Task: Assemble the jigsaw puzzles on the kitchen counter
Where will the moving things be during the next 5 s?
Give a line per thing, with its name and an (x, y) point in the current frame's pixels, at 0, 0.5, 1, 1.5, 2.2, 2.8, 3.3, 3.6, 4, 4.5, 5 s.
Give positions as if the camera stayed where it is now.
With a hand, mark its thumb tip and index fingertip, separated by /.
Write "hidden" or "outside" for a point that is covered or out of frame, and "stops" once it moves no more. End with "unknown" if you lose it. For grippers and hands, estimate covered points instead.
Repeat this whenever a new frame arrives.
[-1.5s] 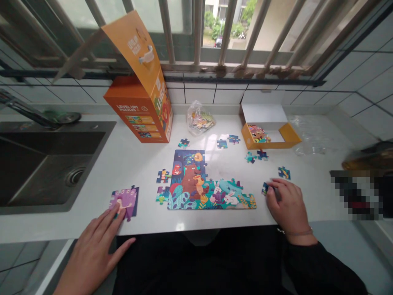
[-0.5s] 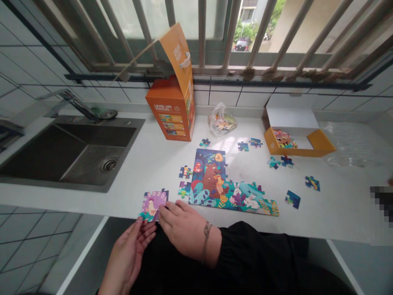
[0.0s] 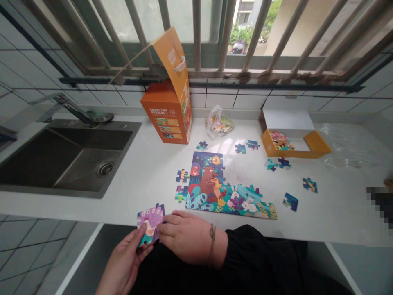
purple joined puzzle section with bird: (150, 225) (152, 224) (213, 187) (255, 181) (263, 178) (268, 184) (265, 187) (267, 186) (257, 179) (251, 174) (252, 174)
left hand: (150, 227)/(148, 228) (151, 225)/(152, 225) (213, 186)/(213, 191) (245, 191)/(246, 189) (243, 206)/(248, 197) (239, 207)/(245, 198) (239, 207)/(246, 199) (239, 207)/(246, 199) (239, 207)/(245, 199) (239, 207)/(245, 199) (248, 199)/(252, 187)
right hand: (164, 247)/(162, 243) (168, 222)/(166, 217) (224, 184)/(228, 181) (267, 179)/(271, 178) (274, 176)/(278, 175) (280, 182)/(285, 181) (279, 185)/(282, 185) (281, 184)/(285, 185) (270, 177)/(274, 177) (263, 173)/(266, 170) (265, 175)/(262, 173)

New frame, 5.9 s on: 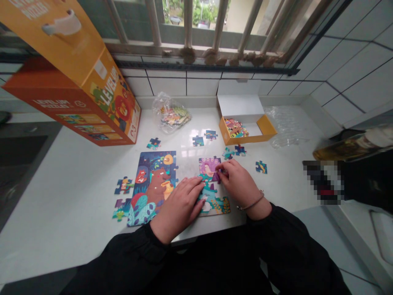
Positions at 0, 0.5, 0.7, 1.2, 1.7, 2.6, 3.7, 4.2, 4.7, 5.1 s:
left hand: (204, 200)/(208, 186) (208, 210)/(208, 187) (208, 211)/(207, 188) (209, 209)/(208, 189) (209, 210)/(208, 190) (209, 210)/(208, 188) (211, 220)/(209, 186) (210, 219)/(210, 184) (218, 217)/(216, 180) (217, 216)/(216, 180)
right hand: (220, 170)/(216, 169) (210, 175)/(202, 172) (210, 177)/(203, 173) (209, 172)/(206, 160) (208, 177)/(205, 164) (213, 185)/(215, 187) (241, 186)/(235, 180) (221, 196)/(209, 183) (251, 195)/(249, 182) (252, 195)/(249, 181)

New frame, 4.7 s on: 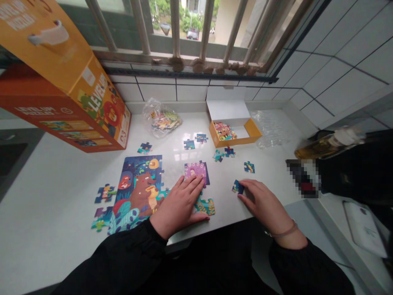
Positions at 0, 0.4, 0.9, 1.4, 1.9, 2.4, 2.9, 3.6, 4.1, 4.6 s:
navy and teal leafy puzzle piece: (145, 148) (145, 148) (145, 148) (145, 148) (145, 148) (145, 148) (143, 151) (183, 150) (241, 186) (241, 183)
blue patterned puzzle piece: (201, 138) (201, 138) (201, 138) (201, 138) (200, 139) (200, 146) (204, 148) stops
purple and green puzzle piece: (102, 219) (102, 219) (102, 219) (102, 219) (102, 219) (102, 219) (102, 219) (96, 223) (116, 211) (207, 196)
left hand: (210, 217)/(208, 182) (209, 216)/(207, 182) (208, 216)/(207, 182) (211, 217)/(206, 182) (205, 219)/(199, 185) (155, 226)/(158, 203) (81, 228)/(95, 208) (97, 232)/(92, 213) (118, 213)/(113, 209) (197, 208)/(199, 192)
right hand: (241, 194)/(239, 183) (242, 194)/(239, 181) (240, 187)/(241, 178) (206, 148)/(202, 145) (202, 142)/(202, 136) (202, 149)/(198, 147) (144, 156)/(147, 150) (179, 158)/(179, 145) (234, 189)/(234, 182) (207, 196)/(208, 188)

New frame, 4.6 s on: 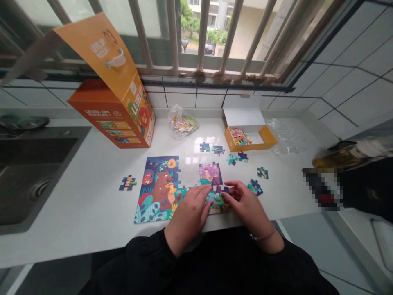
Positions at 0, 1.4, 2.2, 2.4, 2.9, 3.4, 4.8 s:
blue patterned puzzle piece: (218, 150) (218, 150) (218, 150) (218, 150) (218, 150) (217, 150) (222, 159)
left hand: (212, 202)/(214, 189) (216, 209)/(218, 191) (217, 210)/(220, 192) (218, 210)/(217, 189) (211, 209)/(211, 187) (186, 220)/(188, 200) (130, 185)/(123, 180)
right hand: (221, 193)/(222, 187) (222, 190)/(220, 188) (225, 197)/(218, 195) (225, 196)/(218, 194) (224, 191)/(220, 192) (219, 158)/(218, 147) (243, 194)/(242, 186)

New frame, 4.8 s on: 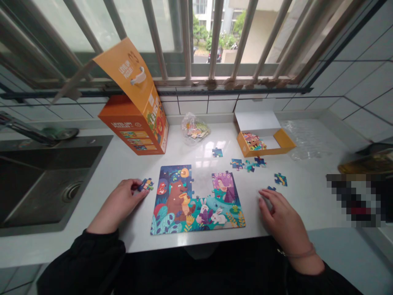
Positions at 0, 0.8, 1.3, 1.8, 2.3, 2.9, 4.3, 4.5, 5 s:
navy puzzle piece with orange figure: (146, 185) (214, 209) (208, 207) (198, 179) stops
left hand: (148, 189)/(142, 185) (215, 216)/(205, 217) (207, 216)/(199, 216) (187, 198)/(189, 188) (191, 199)/(193, 185) (192, 200)/(193, 185) (195, 195)/(194, 178) stops
right hand: (261, 201)/(259, 193) (218, 208)/(216, 203) (214, 212)/(213, 207) (204, 180)/(201, 178) (204, 180)/(202, 181) (202, 181)/(195, 182) (208, 182)/(204, 179) (233, 169)/(229, 162) (239, 173)/(238, 162)

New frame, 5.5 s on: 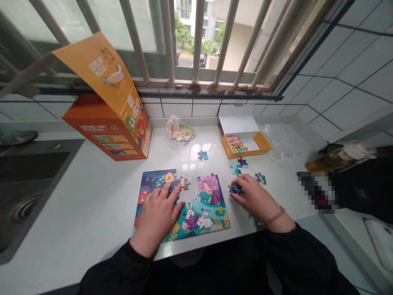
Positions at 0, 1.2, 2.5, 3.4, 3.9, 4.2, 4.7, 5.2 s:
dark blue corner puzzle piece: hidden (256, 194) (219, 210) (222, 202) stops
navy and teal leafy puzzle piece: hidden (254, 190) (168, 210) (175, 212) (175, 212) (175, 212) (175, 212) (180, 202)
left hand: (179, 201)/(179, 185) (180, 199)/(179, 184) (172, 213)/(168, 211) (159, 228)/(161, 219) (162, 227)/(162, 219) (161, 227)/(161, 224) (165, 237)/(170, 224) (175, 228)/(178, 209)
right hand: (233, 193)/(232, 186) (254, 197)/(259, 192) (219, 217)/(219, 205) (222, 209)/(227, 198) (221, 210)/(226, 198) (221, 210)/(226, 198) (220, 209)/(221, 198) (189, 214)/(180, 206)

